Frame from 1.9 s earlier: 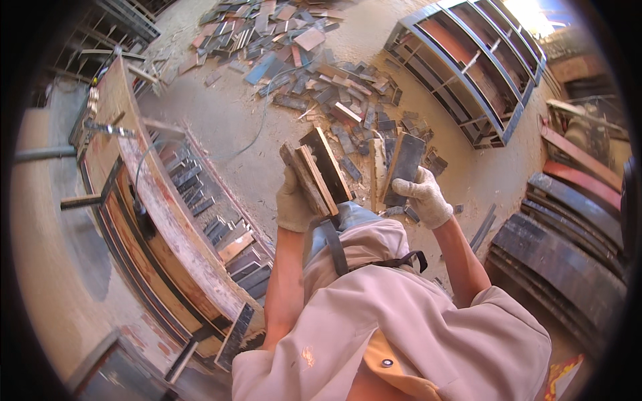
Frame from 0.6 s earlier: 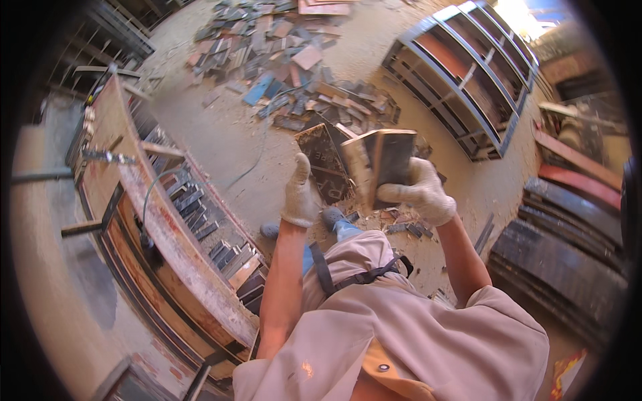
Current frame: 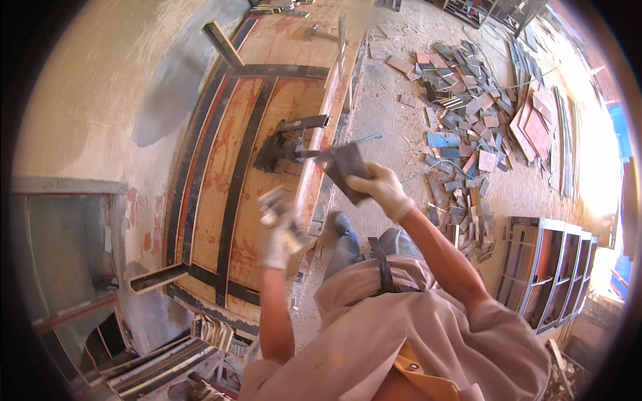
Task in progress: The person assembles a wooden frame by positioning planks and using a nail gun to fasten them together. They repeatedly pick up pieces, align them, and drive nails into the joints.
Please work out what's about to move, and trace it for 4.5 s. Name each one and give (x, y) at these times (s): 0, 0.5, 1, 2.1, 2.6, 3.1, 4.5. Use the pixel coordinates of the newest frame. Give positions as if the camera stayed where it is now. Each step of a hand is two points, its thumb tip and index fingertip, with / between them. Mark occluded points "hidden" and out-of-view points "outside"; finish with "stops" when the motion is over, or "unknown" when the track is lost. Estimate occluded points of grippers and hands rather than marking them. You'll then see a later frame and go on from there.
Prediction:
bunch of plywood offcuts: (282, 219) hidden hidden hidden hidden hidden (246, 277)
short dark plywood block: (346, 171) hidden hidden hidden hidden hidden (312, 106)
dark rectangular plywood piece: hidden hidden hidden hidden hidden (473, 109) (310, 167)
long dark plywood plank: hidden hidden hidden hidden hidden (485, 123) (367, 127)
left hand: (293, 213)/(290, 206) (261, 260)/(254, 259) (395, 161)/(390, 167) (458, 106)/(454, 109) (445, 120)/(440, 116) (465, 117)/(459, 117) (334, 171)/(296, 169)
right hand: (350, 181)/(355, 176) (345, 113)/(344, 114) (484, 199)/(484, 201) (451, 150)/(452, 146) (460, 107)/(468, 117) (476, 120)/(477, 124) (361, 91)/(349, 82)

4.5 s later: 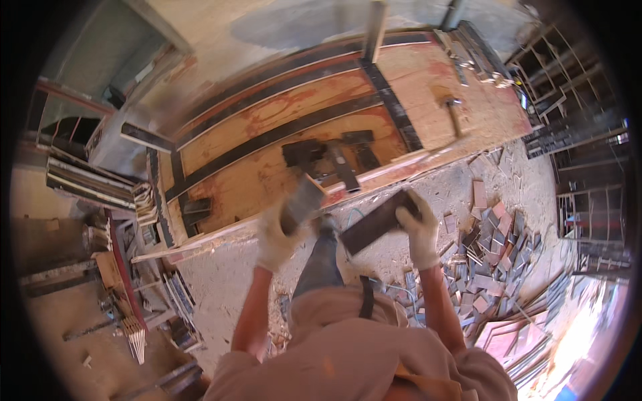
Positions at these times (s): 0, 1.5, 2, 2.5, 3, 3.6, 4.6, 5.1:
black pneumatic nail gun: (319, 156) (371, 133) (371, 126) stops
dark rectangular plywood piece: (302, 204) (310, 98) (310, 98) (310, 98) (310, 98) (310, 98) (320, 90) (324, 98)
long dark plywood plank: (379, 223) (457, 146) stops
left hand: (309, 230)/(287, 198) (285, 177)/(276, 171) (345, 84)/(338, 65) (354, 81)/(353, 64) (355, 80)/(356, 64) (358, 75)/(352, 58) (313, 90)/(307, 91) (322, 109)/(316, 92)
right hand: (400, 206)/(406, 186) (391, 152)/(397, 152) (373, 82)/(387, 77) stops

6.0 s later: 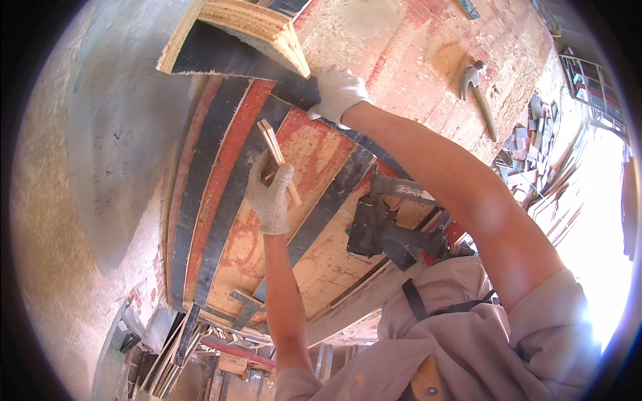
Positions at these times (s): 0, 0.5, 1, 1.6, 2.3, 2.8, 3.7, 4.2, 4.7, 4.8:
black pneumatic nail gun: (379, 230) (379, 230) (379, 230) (379, 230) (367, 210) (333, 141) (327, 136) (334, 140) (330, 135) (328, 138)
dark rectangular plywood piece: (279, 162) (284, 101) (285, 98) (279, 98) (280, 95) (278, 98) (278, 95) (279, 97) (280, 96) (278, 101)
left hand: (291, 166)/(270, 151) (296, 117)/(280, 100) (301, 115)/(284, 96) (292, 94)/(269, 90) (290, 85)/(273, 88) (283, 84)/(276, 91) (274, 87)/(272, 96) (275, 88)/(272, 96) stops
right hand: (312, 115)/(326, 81) (316, 113)/(322, 78) (316, 114)/(325, 80) (324, 134)/(338, 98) (383, 236)/(378, 184) (356, 142)/(346, 108) (356, 129)/(350, 110) (365, 135)/(354, 113) (357, 136)/(350, 115) (349, 142)/(345, 115)

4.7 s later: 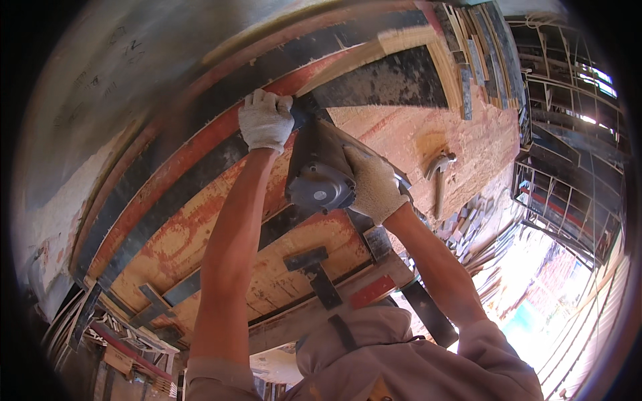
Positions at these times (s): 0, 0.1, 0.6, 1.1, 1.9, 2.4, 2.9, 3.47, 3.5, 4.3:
black pneumatic nail gun: (323, 168) (322, 169) (329, 163) (332, 152) (319, 154) (354, 175) (433, 230) (393, 215) (390, 214) (366, 191)
short dark plywood block: (325, 289) (325, 289) (325, 289) (325, 289) (325, 289) (325, 289) (328, 291) (303, 113) stops
dark rectangular plywood piece: (293, 110) (289, 114) (262, 132) (248, 140) (256, 134) (260, 140) (275, 142) hidden hidden hidden
left hand: (285, 99)/(277, 104) (285, 104)/(278, 102) (266, 164)/(246, 129) (263, 158)/(244, 130) (262, 156)/(243, 128) (260, 151)/(240, 124) (326, 285)/(335, 277) (301, 129)/(289, 117) (305, 123)/(292, 112) (312, 110)/(287, 91)
right hand: (341, 179)/(343, 157) (334, 180)/(340, 156) (328, 188)/(341, 161) (320, 193)/(316, 196) (300, 191)/(298, 193) (337, 213)/(332, 222) (407, 253)/(403, 243) (373, 248)/(371, 265) (368, 246)/(368, 263) (342, 210)/(351, 224)

